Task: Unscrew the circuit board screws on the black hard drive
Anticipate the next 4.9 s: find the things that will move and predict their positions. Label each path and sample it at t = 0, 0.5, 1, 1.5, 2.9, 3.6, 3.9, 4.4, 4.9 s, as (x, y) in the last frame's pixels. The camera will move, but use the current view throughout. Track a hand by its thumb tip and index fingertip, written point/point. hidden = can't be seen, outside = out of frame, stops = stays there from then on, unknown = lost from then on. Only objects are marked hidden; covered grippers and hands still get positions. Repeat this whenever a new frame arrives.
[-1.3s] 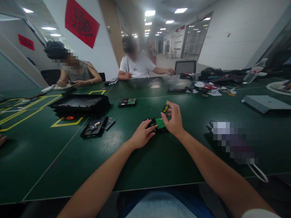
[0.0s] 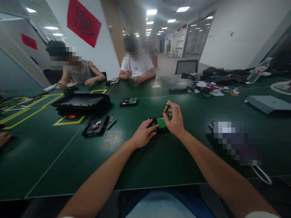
black hard drive with green circuit board: (158, 124) (159, 125) (159, 124) (158, 124) (158, 125) (157, 124) (157, 125) (158, 133) (165, 134)
left hand: (155, 133)/(159, 125) (155, 133)/(159, 125) (155, 133)/(159, 125) (155, 133)/(159, 126) (155, 133)/(159, 126) (155, 133)/(158, 125) (155, 133)/(152, 118) (159, 144)/(156, 122) (164, 148)/(161, 134)

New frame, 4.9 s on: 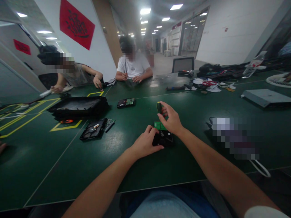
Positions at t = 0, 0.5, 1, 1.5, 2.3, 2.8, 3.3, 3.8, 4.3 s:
black hard drive with green circuit board: (163, 133) (163, 132) (163, 132) (163, 132) (162, 131) (160, 128) (159, 128) stops
left hand: (163, 147)/(159, 133) (164, 141)/(160, 130) (158, 140)/(158, 122) (159, 135)/(156, 125) (160, 135)/(160, 124) (159, 135)/(155, 127) (157, 137)/(152, 120) (157, 138)/(153, 121) (155, 138)/(152, 123)

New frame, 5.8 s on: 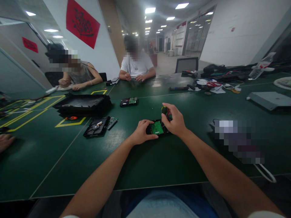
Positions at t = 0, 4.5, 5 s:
left hand: (157, 137)/(155, 123) (152, 114)/(144, 119) (148, 119)/(147, 121)

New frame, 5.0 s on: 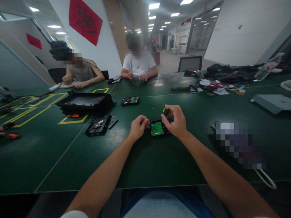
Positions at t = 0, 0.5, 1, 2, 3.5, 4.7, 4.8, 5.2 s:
left hand: (149, 119)/(148, 121) (143, 115)/(144, 120) (150, 119)/(146, 122) (148, 118)/(148, 120) (151, 123)/(148, 124) (156, 138)/(158, 126) (156, 137)/(158, 126) (156, 137)/(156, 120)

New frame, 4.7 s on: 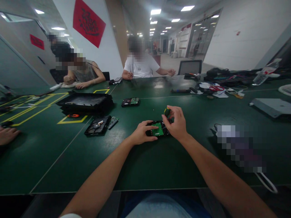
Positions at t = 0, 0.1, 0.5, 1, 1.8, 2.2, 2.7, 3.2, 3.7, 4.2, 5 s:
left hand: (156, 139)/(158, 128) (156, 138)/(158, 127) (156, 138)/(156, 121) (156, 139)/(154, 121) (156, 138)/(153, 122) stops

